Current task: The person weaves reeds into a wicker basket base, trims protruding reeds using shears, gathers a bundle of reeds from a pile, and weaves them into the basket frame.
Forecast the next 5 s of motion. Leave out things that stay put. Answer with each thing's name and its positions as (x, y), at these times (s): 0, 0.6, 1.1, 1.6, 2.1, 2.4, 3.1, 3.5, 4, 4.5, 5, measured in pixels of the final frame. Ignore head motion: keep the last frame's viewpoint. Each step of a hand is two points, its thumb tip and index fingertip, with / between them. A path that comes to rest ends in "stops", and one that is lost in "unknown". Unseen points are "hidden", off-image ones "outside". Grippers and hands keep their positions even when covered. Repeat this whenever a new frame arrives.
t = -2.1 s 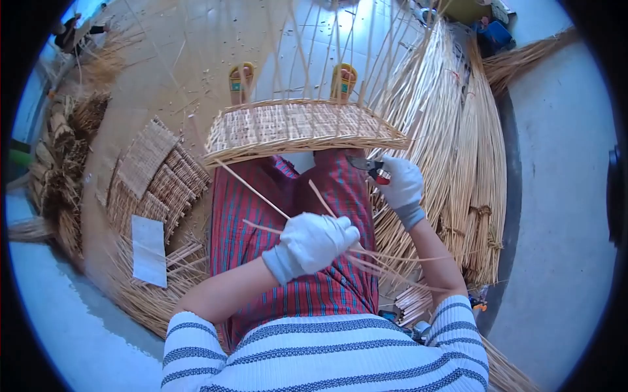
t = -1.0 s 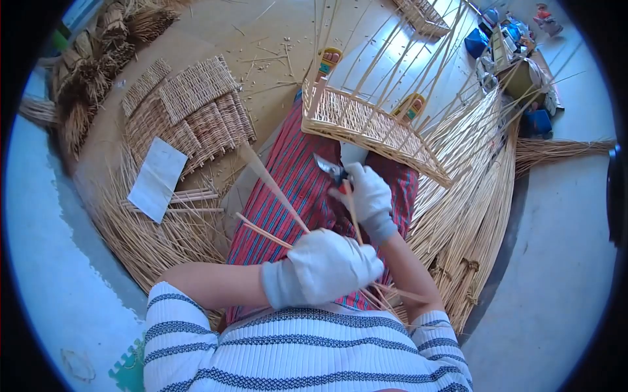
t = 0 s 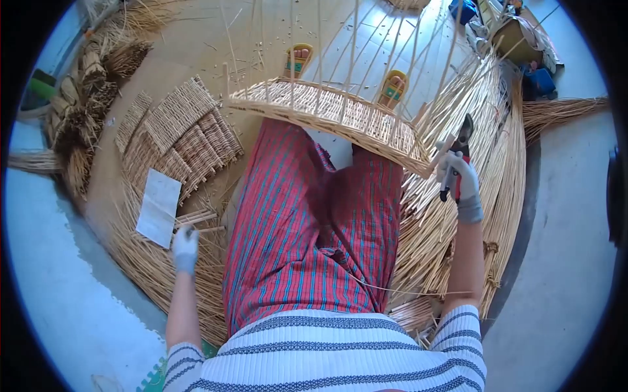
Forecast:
wicker basket base with upright stakes: (334, 120) (316, 138) (339, 152) (348, 152) stops
red-handled pruning shears: (459, 152) (456, 210) (448, 219) (421, 235) (444, 251) (415, 232) (354, 230) (335, 222) (328, 211) (346, 235) (352, 228)
few thin reed offcuts: hidden hidden (306, 258) (306, 258) (328, 235) (330, 239) (329, 270) (330, 266) (336, 265) (316, 261) hidden
left hand: (196, 232)/(191, 225) (336, 238)/(345, 225) (278, 205)/(273, 179) (368, 248)/(396, 229) (392, 259)/(398, 250) (393, 262)/(407, 252) (334, 303)/(338, 291) (333, 298)/(348, 289) (344, 295)/(356, 282) (318, 277)/(320, 269) (248, 189)/(241, 168)
right hand: (450, 155)/(439, 146) (444, 212)/(442, 188) (440, 219)/(438, 202) (402, 243)/(402, 229) (422, 253)/(434, 239) (404, 235)/(438, 225) (346, 247)/(369, 221) (326, 241)/(348, 214) (323, 230)/(344, 209) (338, 249)/(354, 229) (342, 243)/(354, 222)

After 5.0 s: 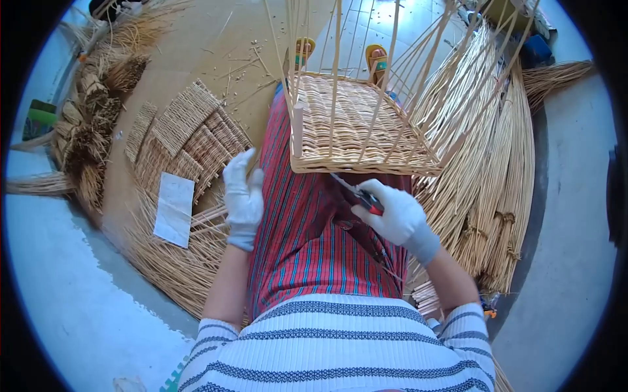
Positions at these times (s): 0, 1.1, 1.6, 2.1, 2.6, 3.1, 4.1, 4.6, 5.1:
wicker basket base with upright stakes: (355, 127) (335, 117) (344, 125) (368, 128) (384, 128) (361, 121) (332, 145) (329, 135) (329, 121)
red-handled pruning shears: (363, 197) (336, 173) (371, 214) (408, 222) hidden hidden hidden hidden hidden
left hand: (259, 171)/(251, 152) (299, 173)/(292, 152) (288, 168)/(284, 147) (303, 165)/(278, 140) (391, 217)/(400, 213) (447, 183)/(437, 137) (267, 213)/(265, 206) (241, 184)/(233, 178) (207, 170)/(218, 170)
right hand: (355, 212)/(364, 191) (333, 193)/(365, 177) (364, 237)/(367, 222) (403, 216)/(402, 224) (381, 240)/(385, 239) (382, 240)/(385, 240) (446, 186)/(445, 192) (455, 145)/(434, 134) (441, 128)/(439, 116)

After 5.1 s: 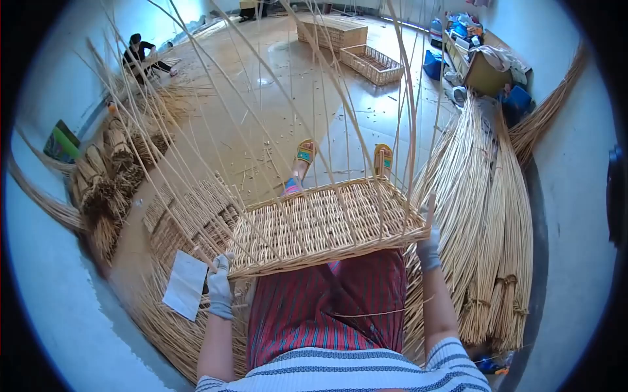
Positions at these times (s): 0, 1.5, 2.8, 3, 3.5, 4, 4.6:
wicker basket base with upright stakes: (324, 223) (324, 229) (335, 223) (340, 212) (338, 203) (338, 198) (332, 161)
left hand: (222, 257)/(230, 258) (237, 242)/(239, 237) (238, 235)/(236, 222) (230, 213)/(233, 203) (237, 192)/(240, 186) (352, 230)/(363, 209) (372, 158)/(381, 146)
right hand: (425, 218)/(423, 207) (425, 240)/(421, 234) (429, 245)/(428, 234) (431, 235)/(430, 227) (425, 214)/(400, 211) (391, 223)/(407, 199) (396, 161)/(406, 154)

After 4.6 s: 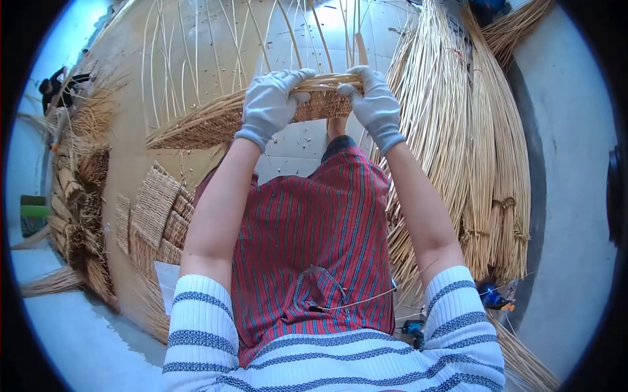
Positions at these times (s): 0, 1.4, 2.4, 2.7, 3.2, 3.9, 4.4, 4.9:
wicker basket base with upright stakes: (253, 113) (271, 77) (285, 156) (286, 157) (311, 166) (304, 152) (309, 129) (308, 130)
left hand: (304, 92)/(312, 73) (290, 38)/(290, 25) (330, 183)/(326, 167) (332, 177)/(323, 168) (339, 181)/(324, 163) (316, 174)/(308, 160) (323, 169)/(310, 153) (322, 168)/(308, 152)
right hand: (340, 87)/(353, 74) (337, 87)/(342, 78) (372, 248)/(366, 245) (363, 252)/(358, 250) (359, 249)/(358, 247) (372, 240)/(369, 237) (376, 142)/(383, 125) (394, 164)/(403, 148)

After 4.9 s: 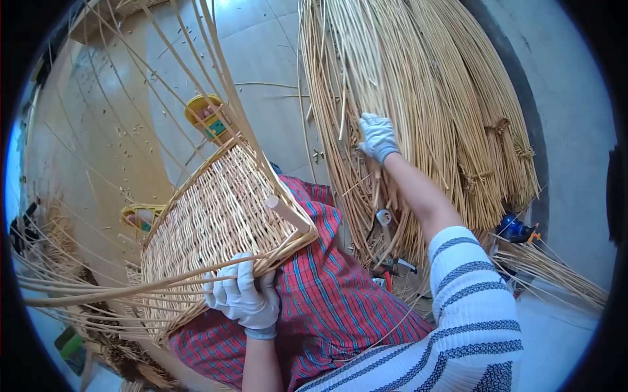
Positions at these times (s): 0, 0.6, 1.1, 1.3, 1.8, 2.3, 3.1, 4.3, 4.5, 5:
wicker basket base with upright stakes: (224, 230) (224, 231) (224, 229) (224, 231) (223, 230) (208, 233) (201, 241) stops
bundle of long reeds: (332, 157) (332, 157) (332, 157) (326, 156) (330, 153) (427, 230) hidden outside (424, 384) outside
left hand: (273, 269)/(243, 257) (273, 269)/(247, 258) (273, 268)/(247, 257) (273, 267)/(247, 257) (272, 267)/(247, 256) (272, 269)/(250, 257) (412, 331)/(401, 300) (359, 212)/(354, 209) (420, 275)/(411, 266) (437, 321)/(430, 311)
right hand: (359, 144)/(362, 117) (359, 145)/(362, 139) (332, 159)/(352, 151) (311, 160)/(344, 144) (330, 170)/(341, 150) (352, 231)/(351, 198) (487, 180)/(459, 121) (451, 290)/(449, 268) (449, 222)/(444, 206) (424, 215)/(436, 223)

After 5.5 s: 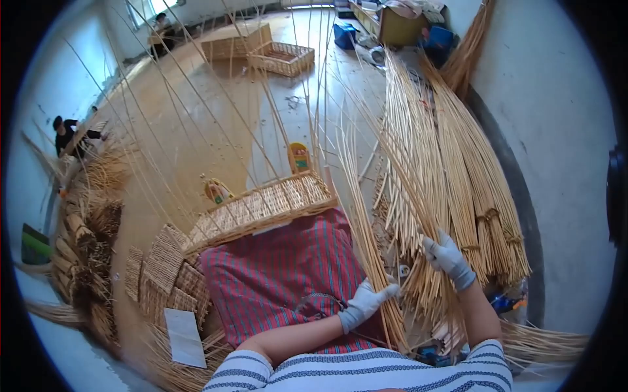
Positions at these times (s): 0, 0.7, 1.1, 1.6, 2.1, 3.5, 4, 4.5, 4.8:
bundle of long reeds: (378, 250) (409, 238) (414, 227) (433, 135) (325, 96) (308, 150) (312, 176) (407, 177) (341, 175)
left hand: (394, 287)/(390, 279) (427, 301)/(422, 278) (431, 306)/(413, 273) (424, 219)/(406, 162) (382, 169)/(370, 146) (353, 200)/(328, 184) (361, 206)/(338, 184) (455, 169)/(433, 135) (393, 223)/(389, 217)
right hand: (426, 237)/(422, 232) (415, 267)/(417, 242) (407, 270)/(415, 238) (403, 222)/(426, 193) (357, 263)/(367, 229) (152, 362)/(116, 348) (306, 258)/(319, 206) (370, 237)/(390, 213) (357, 271)/(378, 241)

